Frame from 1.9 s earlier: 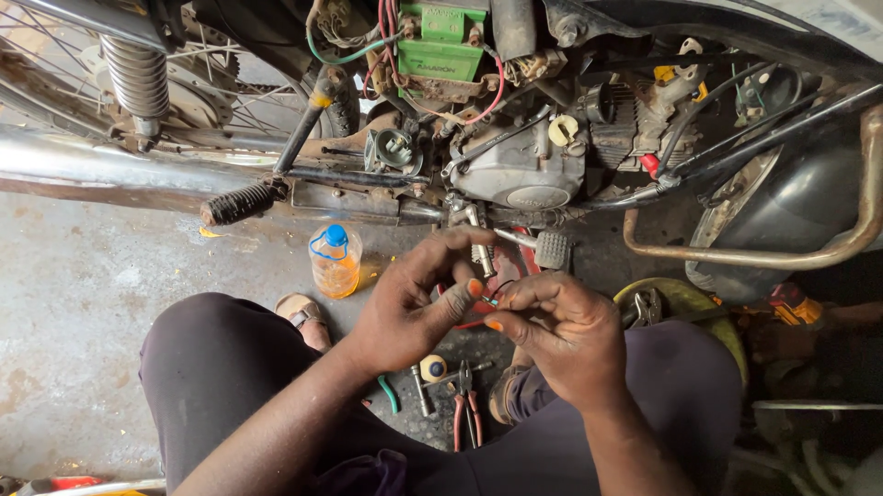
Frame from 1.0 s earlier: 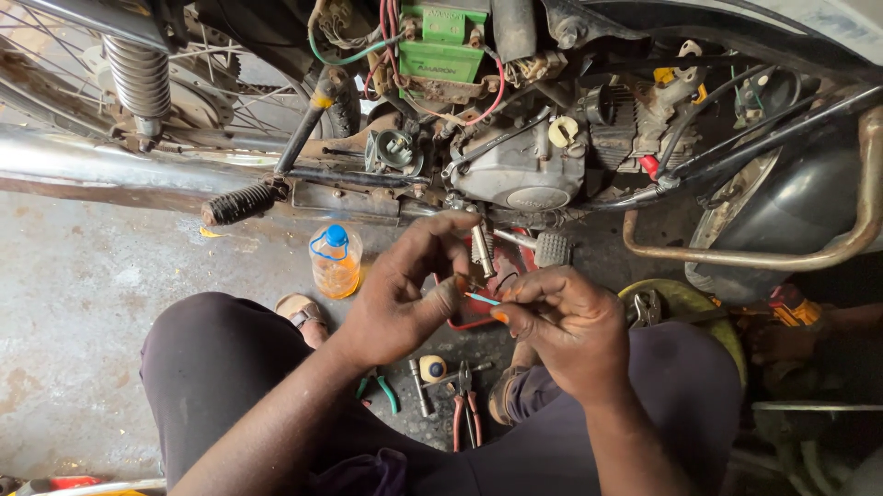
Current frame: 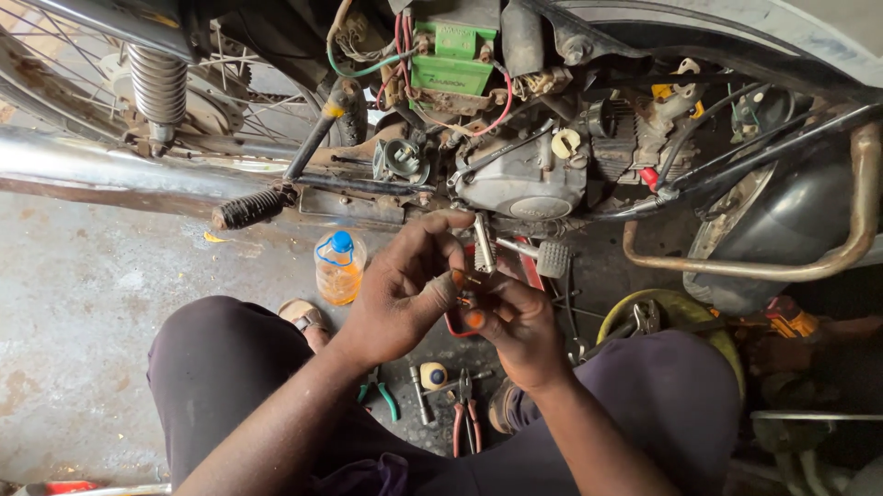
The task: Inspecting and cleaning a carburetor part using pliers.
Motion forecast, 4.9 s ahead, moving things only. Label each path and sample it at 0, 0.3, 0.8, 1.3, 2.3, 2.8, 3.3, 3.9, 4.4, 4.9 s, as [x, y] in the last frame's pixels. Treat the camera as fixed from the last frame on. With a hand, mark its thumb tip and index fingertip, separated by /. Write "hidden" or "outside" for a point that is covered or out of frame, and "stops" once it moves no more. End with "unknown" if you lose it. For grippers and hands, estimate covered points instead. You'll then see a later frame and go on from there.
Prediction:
small brass carburetor jet: [465, 281] [421, 252] hidden hidden hidden hidden hidden hidden hidden hidden
thin cleaning wire: [469, 302] [470, 300] [514, 291] [559, 282] [605, 235] [606, 237] [599, 242] [612, 248] stops
left hand: [458, 283]/[463, 218] [425, 250]/[419, 194] [482, 297]/[476, 269] [517, 353]/[506, 336] [428, 273]/[410, 266] [566, 367]/[507, 375] [526, 169]/[349, 196] unknown
right hand: [475, 316]/[463, 281] [481, 311]/[478, 300] [502, 305]/[494, 289] [547, 300]/[532, 295] [590, 250]/[583, 242] [589, 256]/[582, 244] [585, 256]/[578, 244] [591, 260]/[581, 249] [592, 266]/[582, 254] [589, 268]/[580, 256]

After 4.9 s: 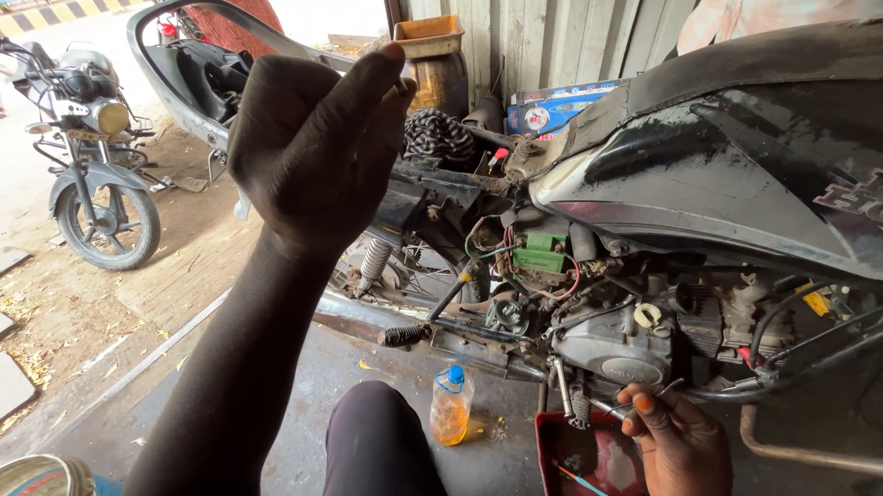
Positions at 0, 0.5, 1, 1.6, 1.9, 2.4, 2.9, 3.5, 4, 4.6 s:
small brass carburetor jet: [400, 85] [399, 86] [395, 97] [385, 109] [400, 140] hidden hidden [579, 422] stops
thin cleaning wire: [665, 390] [664, 391] [663, 392] [659, 390] [650, 397] [632, 410] [587, 443] hidden hidden [592, 435]
left hand: [409, 79]/[389, 55] [405, 78]/[387, 60] [408, 88]/[379, 79] [403, 93]/[372, 94] [426, 133]/[405, 132] [542, 367]/[540, 355] [565, 410]/[571, 407] [578, 426]/[575, 428] [574, 420]/[570, 427] [578, 430]/[571, 431]
right hand: [644, 400]/[637, 390] [643, 400]/[636, 392] [641, 400]/[634, 394] [638, 399]/[631, 393] [638, 408]/[626, 405] [615, 419]/[609, 406] [592, 452]/[587, 437] [577, 453]/[579, 445] [583, 446]/[581, 436] [595, 439]/[596, 426]

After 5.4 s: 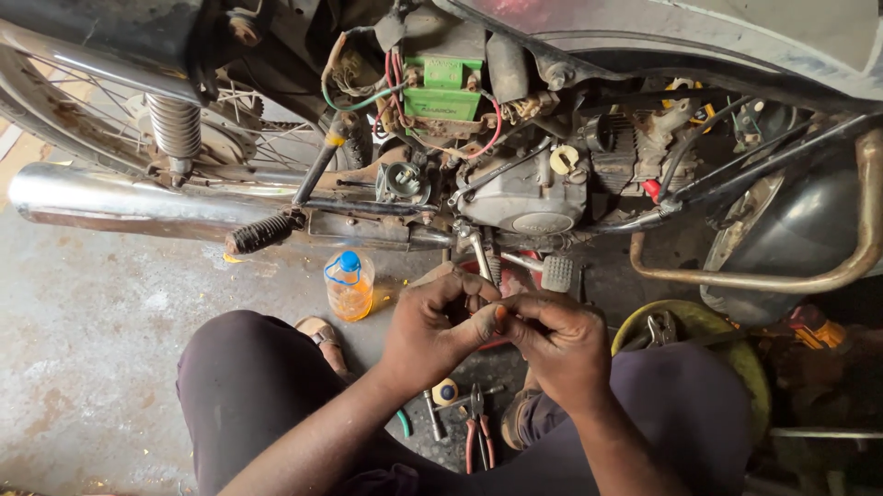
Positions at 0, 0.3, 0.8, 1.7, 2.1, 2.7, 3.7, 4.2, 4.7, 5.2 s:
small brass carburetor jet: hidden hidden [495, 307] [495, 303] [499, 312] [434, 270] [479, 278] [471, 278] [470, 276] [514, 322]
thin cleaning wire: hidden hidden hidden [506, 305] [510, 313] [521, 302] [513, 305] [511, 309] [514, 311] [555, 308]
left hand: [500, 313]/[496, 301] [497, 310]/[495, 307] [489, 300]/[489, 302] [490, 315]/[495, 300] [492, 325]/[495, 316] [433, 275]/[438, 274] [463, 281]/[475, 269] [466, 288]/[469, 277] [457, 281]/[462, 268] [502, 326]/[503, 320]
right hand: [498, 320]/[497, 308] [494, 324]/[497, 313] [499, 317]/[500, 307] [512, 317]/[500, 306] [512, 324]/[498, 321] [522, 315]/[511, 307] [530, 315]/[526, 301] [528, 324]/[522, 312] [531, 323]/[525, 312] [567, 320]/[547, 313]

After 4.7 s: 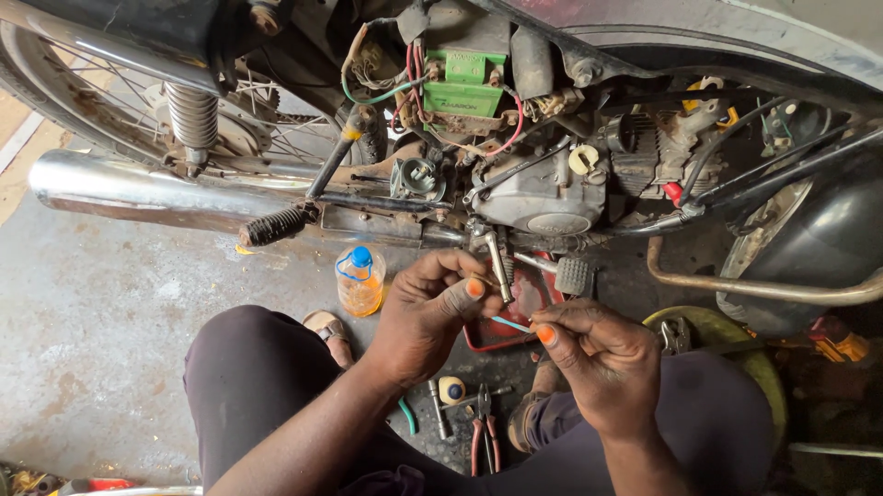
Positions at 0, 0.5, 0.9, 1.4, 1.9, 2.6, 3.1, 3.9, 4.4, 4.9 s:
small brass carburetor jet: [484, 281] [527, 329] [506, 308] [479, 281] [487, 288] [489, 291] [491, 293] [496, 298] stops
thin cleaning wire: [528, 318] [571, 317] [581, 312] [516, 318] [514, 317] stops
left hand: [471, 285]/[476, 272] [515, 332]/[516, 327] [509, 326]/[510, 319] [467, 275]/[481, 271] [472, 284]/[482, 277] [472, 286]/[482, 277] [475, 289]/[484, 278] [481, 298]/[492, 287] stops
right hand: [546, 331]/[540, 319] [583, 330]/[563, 321] [589, 332]/[571, 325] [534, 332]/[529, 316] [526, 329]/[522, 317] [526, 329]/[521, 314] stops

